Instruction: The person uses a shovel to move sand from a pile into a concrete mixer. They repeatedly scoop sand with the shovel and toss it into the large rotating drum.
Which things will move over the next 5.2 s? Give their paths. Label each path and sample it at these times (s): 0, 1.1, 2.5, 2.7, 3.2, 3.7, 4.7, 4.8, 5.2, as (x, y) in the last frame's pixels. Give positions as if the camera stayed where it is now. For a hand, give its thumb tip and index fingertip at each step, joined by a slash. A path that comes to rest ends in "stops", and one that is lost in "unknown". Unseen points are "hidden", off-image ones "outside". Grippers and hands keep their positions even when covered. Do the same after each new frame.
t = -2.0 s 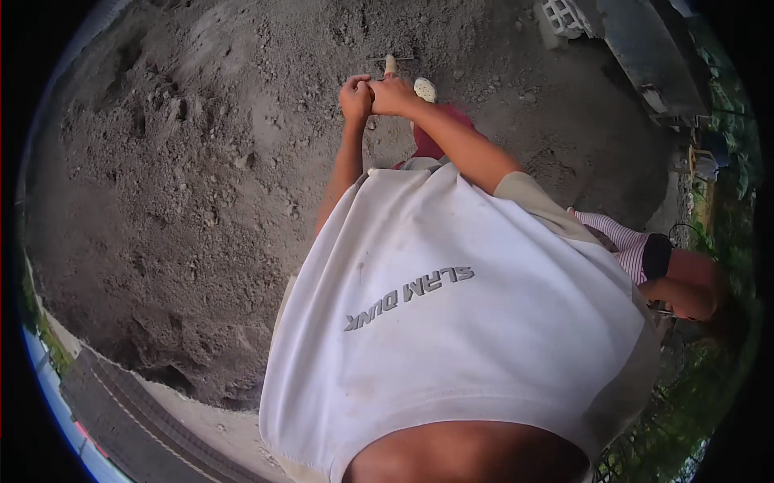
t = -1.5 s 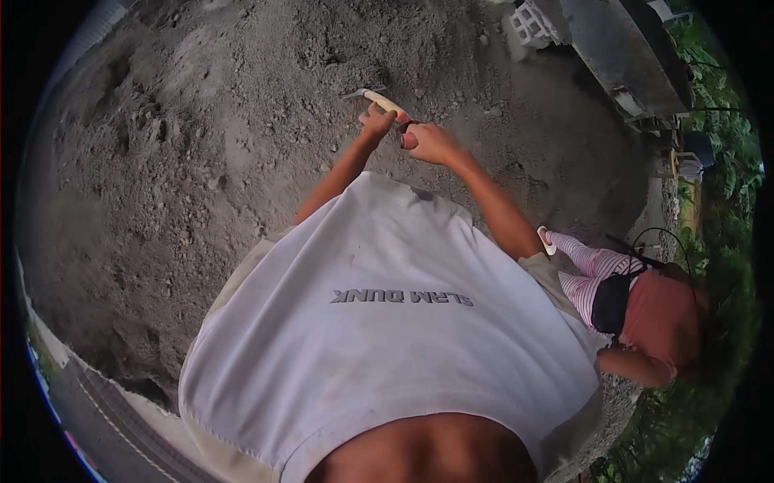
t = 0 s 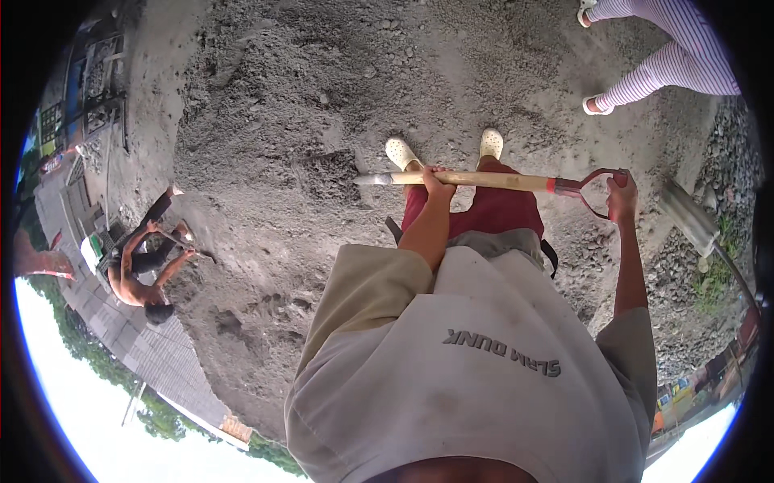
shovel with wooden shaft and red D-handle: (472, 179) (499, 85) hidden hidden (337, 74) (307, 142) (377, 272) (359, 282) (321, 352)
left hand: (431, 163)/(432, 169) (446, 113)/(452, 116) unknown
right hand: (611, 179)/(614, 177) (606, 3)/(610, 3) unknown

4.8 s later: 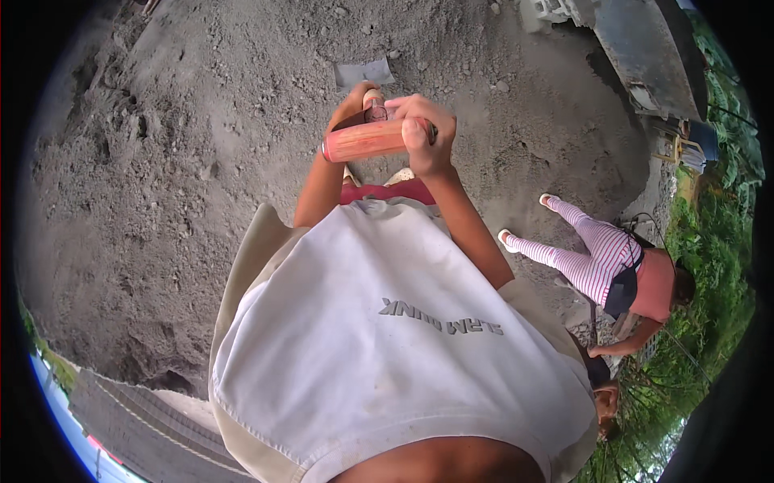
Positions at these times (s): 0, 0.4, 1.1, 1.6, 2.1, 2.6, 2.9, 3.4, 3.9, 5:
shovel with wooden shaft and red D-handle: (374, 105) (304, 86) (312, 96) (342, 141) (368, 182) (342, 171) (328, 149) (338, 137) (348, 145) (380, 119)
left hand: (382, 110)/(381, 96) (300, 117)/(303, 120) (276, 118)/(276, 111) (314, 182)/(316, 174) (346, 218)/(346, 212) (327, 229)/(331, 225) (311, 216)/(315, 210) (326, 204)/(326, 201) (330, 223)/(335, 224) (385, 146)/(397, 144)
right hand: (410, 127)/(406, 129) (332, 138)/(335, 127) (302, 156)/(307, 142) (326, 211)/(330, 202) (364, 246)/(363, 238) (351, 249)/(344, 240) (341, 232)/(334, 225) (343, 230)/(347, 223) (360, 244)/(361, 239) (429, 167)/(418, 163)

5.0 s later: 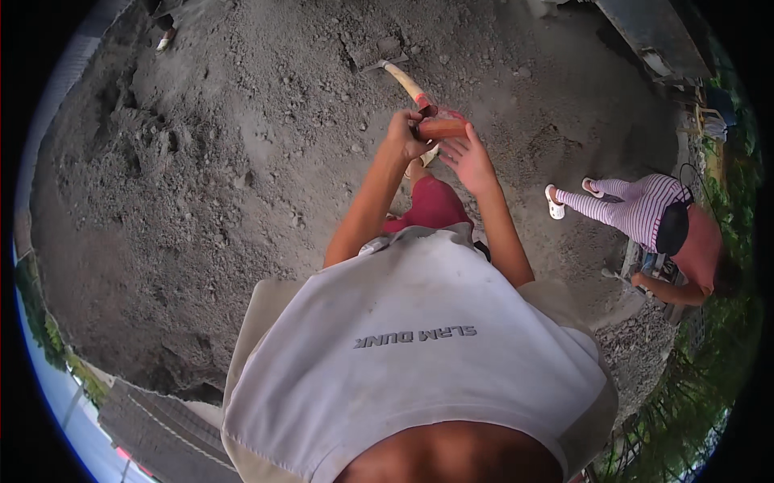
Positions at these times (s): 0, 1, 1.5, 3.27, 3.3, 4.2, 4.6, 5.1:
shovel with wooden shaft and red D-handle: (411, 88) (408, 113) (423, 140) (496, 111) (503, 112) (662, 33) (654, 34) (611, 34)
left hand: (420, 113)/(432, 113) (405, 98)/(403, 100) (415, 122)/(412, 123) (449, 101)/(455, 109) (453, 96)/(460, 105) (661, 33)/(654, 18) (661, 38)/(654, 27) (592, 20)/(591, 23)
right hand: (467, 126)/(455, 129) (462, 203)/(461, 206) (517, 264)/(518, 265) (593, 120)/(594, 125) (595, 131)/(595, 134) (618, 78)/(617, 72) (610, 87)/(608, 79) (673, 150)/(666, 143)

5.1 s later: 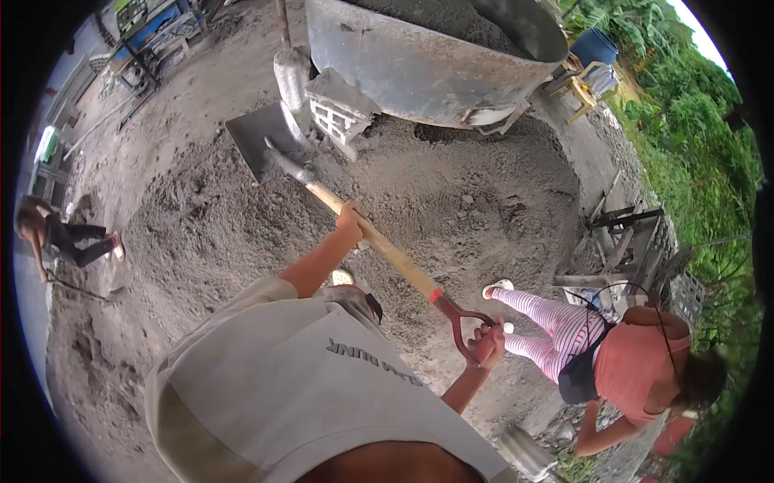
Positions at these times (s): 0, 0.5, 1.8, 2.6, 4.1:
shovel with wooden shaft and red D-handle: (366, 229) (294, 332) (196, 410) (205, 336) (281, 316)
left hand: (354, 205)/(354, 211) (297, 313)/(307, 310) (185, 440)/(198, 431) (192, 352)/(194, 348) (283, 303)/(286, 309)
right hand: (496, 333)/(491, 317) (324, 319)/(324, 321) (224, 445)/(215, 438) (208, 368)/(205, 359) (329, 406)/(343, 401)

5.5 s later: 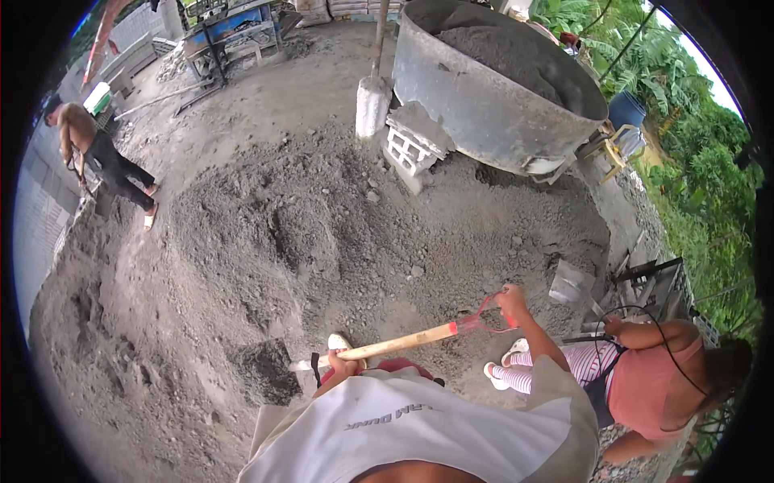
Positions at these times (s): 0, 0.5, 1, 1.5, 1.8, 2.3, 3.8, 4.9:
shovel with wooden shaft and red D-handle: (381, 348) (381, 327) (386, 246) (419, 74) (419, 77) (365, 155) (309, 400) (264, 362)
left hand: (335, 343)/(337, 347) (351, 345)/(354, 347) (333, 234)/(334, 238) (413, 55)/(404, 57) (424, 70)/(410, 68) (370, 159)/(372, 164) (322, 364)/(325, 364) (247, 358)/(251, 358)
right hand: (501, 296)/(503, 288) (476, 232)/(478, 233) (493, 260)/(494, 262) (452, 175)/(451, 178) (426, 171)/(426, 174) (454, 206)/(457, 206) (359, 458)/(354, 456) (279, 385)/(280, 380)

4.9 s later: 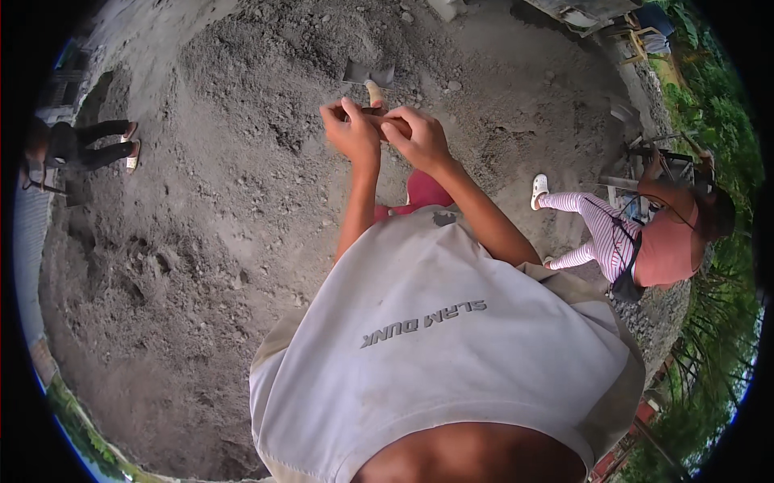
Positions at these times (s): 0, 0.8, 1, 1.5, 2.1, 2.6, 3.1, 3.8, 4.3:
shovel with wooden shaft and red D-handle: (376, 100) (374, 10) (377, 48) (385, 67) (398, 92) (437, 121) (454, 107) (422, 147) (436, 144)
left hand: (350, 101)/(351, 105) (354, 11)/(363, 10) (348, 58)/(357, 60) (367, 68)/(359, 62) (385, 134)/(380, 130) (442, 142)/(452, 154) (448, 118)/(451, 138) (411, 122)/(409, 123) (388, 123)/(389, 126)
right hand: (396, 126)/(396, 121) (383, 34)/(382, 30) (369, 77)/(365, 72) (372, 93)/(373, 79) (395, 147)/(394, 139) (461, 178)/(457, 169) (526, 178)/(521, 179) (488, 238)/(492, 240) (546, 198)/(549, 199)

